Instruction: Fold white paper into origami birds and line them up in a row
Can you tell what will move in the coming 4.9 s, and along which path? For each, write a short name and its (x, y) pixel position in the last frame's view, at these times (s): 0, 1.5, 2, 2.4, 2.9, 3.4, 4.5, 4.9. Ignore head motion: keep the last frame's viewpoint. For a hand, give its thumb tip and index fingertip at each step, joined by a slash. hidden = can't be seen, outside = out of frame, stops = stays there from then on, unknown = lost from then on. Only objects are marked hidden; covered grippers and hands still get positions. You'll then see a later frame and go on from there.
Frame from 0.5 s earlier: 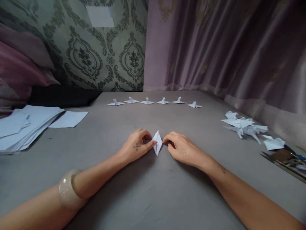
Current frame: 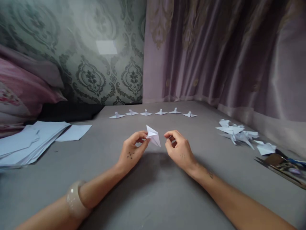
white origami bird: (153, 136) (157, 143) (155, 145) (154, 145) (153, 146) (155, 152) (157, 152) (153, 147)
left hand: (149, 140)/(148, 140) (154, 143)/(154, 141) (156, 145)/(153, 146) (156, 144)/(153, 139) (155, 143)/(157, 145) (160, 147)/(159, 151) (158, 148)/(159, 153) (153, 144)/(156, 145)
right hand: (169, 142)/(164, 138) (161, 142)/(156, 143) (156, 147)/(155, 145) (155, 146)/(153, 143) (155, 146)/(158, 141) (156, 145)/(156, 147) (161, 137)/(160, 141) (157, 142)/(158, 142)

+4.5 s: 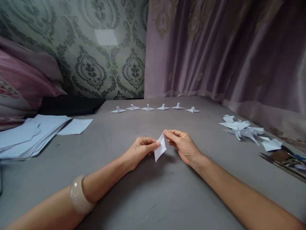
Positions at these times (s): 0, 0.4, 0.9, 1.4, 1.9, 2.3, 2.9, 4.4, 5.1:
white origami bird: (160, 147) (156, 142) (157, 144) stops
left hand: (161, 143)/(162, 148) (157, 139)/(159, 140) (151, 139)/(153, 136) (150, 147)/(156, 146) (153, 143)/(155, 146) (154, 142)/(153, 145) (155, 142)/(153, 145) (151, 151)/(155, 152) (165, 155)/(159, 146)
right hand: (165, 132)/(164, 135) (160, 137)/(161, 137) (160, 141)/(159, 141) (164, 143)/(158, 145) (163, 144)/(160, 147) (162, 142)/(162, 146) (161, 144)/(162, 146) (166, 148)/(159, 147) (169, 146)/(161, 146)

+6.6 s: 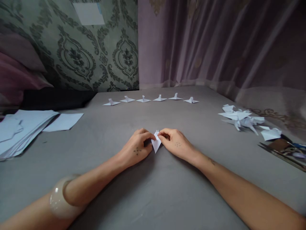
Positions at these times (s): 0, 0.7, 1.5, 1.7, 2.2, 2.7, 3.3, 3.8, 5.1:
white origami bird: (156, 141) (157, 136) (157, 136) (157, 136) (157, 136) (154, 134) (154, 135) (154, 136) (152, 133)
left hand: (148, 144)/(157, 141) (153, 138)/(154, 141) (153, 138)/(152, 141) (152, 138)/(156, 139) (150, 141)/(155, 138) (146, 139)/(153, 135) (152, 135)/(156, 138) (154, 133)/(152, 137) (143, 133)/(148, 127)
right hand: (161, 136)/(157, 138) (162, 140)/(162, 145) (160, 138)/(163, 142) (161, 138)/(164, 142) (161, 140)/(162, 138) (163, 138)/(159, 139) (158, 136)/(155, 135) (156, 134)/(156, 137) (165, 132)/(159, 127)

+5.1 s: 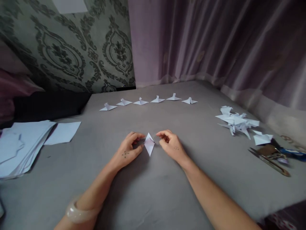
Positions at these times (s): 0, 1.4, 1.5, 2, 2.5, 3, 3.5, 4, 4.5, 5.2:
left hand: (142, 146)/(146, 139) (149, 144)/(150, 143) (150, 144)/(150, 143) (149, 143)/(149, 145) (152, 144)/(152, 146) stops
right hand: (163, 141)/(156, 136) (160, 141)/(156, 138) (160, 141)/(155, 139) (157, 143)/(151, 143) (154, 143)/(152, 146) (152, 141)/(151, 145) (153, 141)/(151, 143) (152, 141)/(152, 145) stops

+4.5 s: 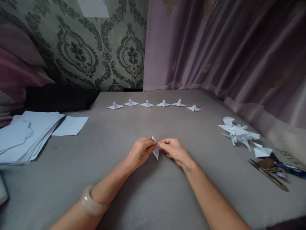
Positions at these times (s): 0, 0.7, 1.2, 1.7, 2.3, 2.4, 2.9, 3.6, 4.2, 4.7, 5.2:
left hand: (157, 145)/(159, 147) (156, 145)/(159, 147) (157, 145)/(159, 147) (154, 143)/(156, 144) (151, 144)/(150, 145) (152, 144)/(150, 146) (145, 139)/(149, 138) (148, 147)/(150, 144) (155, 145)/(156, 145) stops
right hand: (158, 145)/(159, 147) (159, 145)/(159, 147) (159, 144)/(159, 146) (162, 141)/(163, 144) (163, 141)/(164, 144) (163, 141)/(164, 144) (164, 140)/(165, 143) (163, 148)/(161, 145) (161, 145)/(158, 145) (162, 146)/(158, 146) (158, 142)/(157, 148)

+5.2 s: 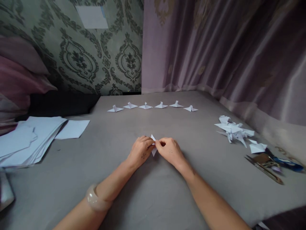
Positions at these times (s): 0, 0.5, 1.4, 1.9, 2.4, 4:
white origami bird: (154, 146) (155, 146) (155, 146) (153, 144) (153, 143) (151, 133)
left hand: (154, 145)/(156, 145) (155, 144)/(157, 145) (154, 143)/(158, 145) (153, 141)/(154, 143) (153, 141)/(153, 143) (138, 134)/(142, 129)
right hand: (157, 141)/(156, 148) (157, 142)/(157, 146) (159, 144)/(162, 146) (157, 142)/(154, 143) (157, 141)/(154, 141) (155, 135)/(156, 136)

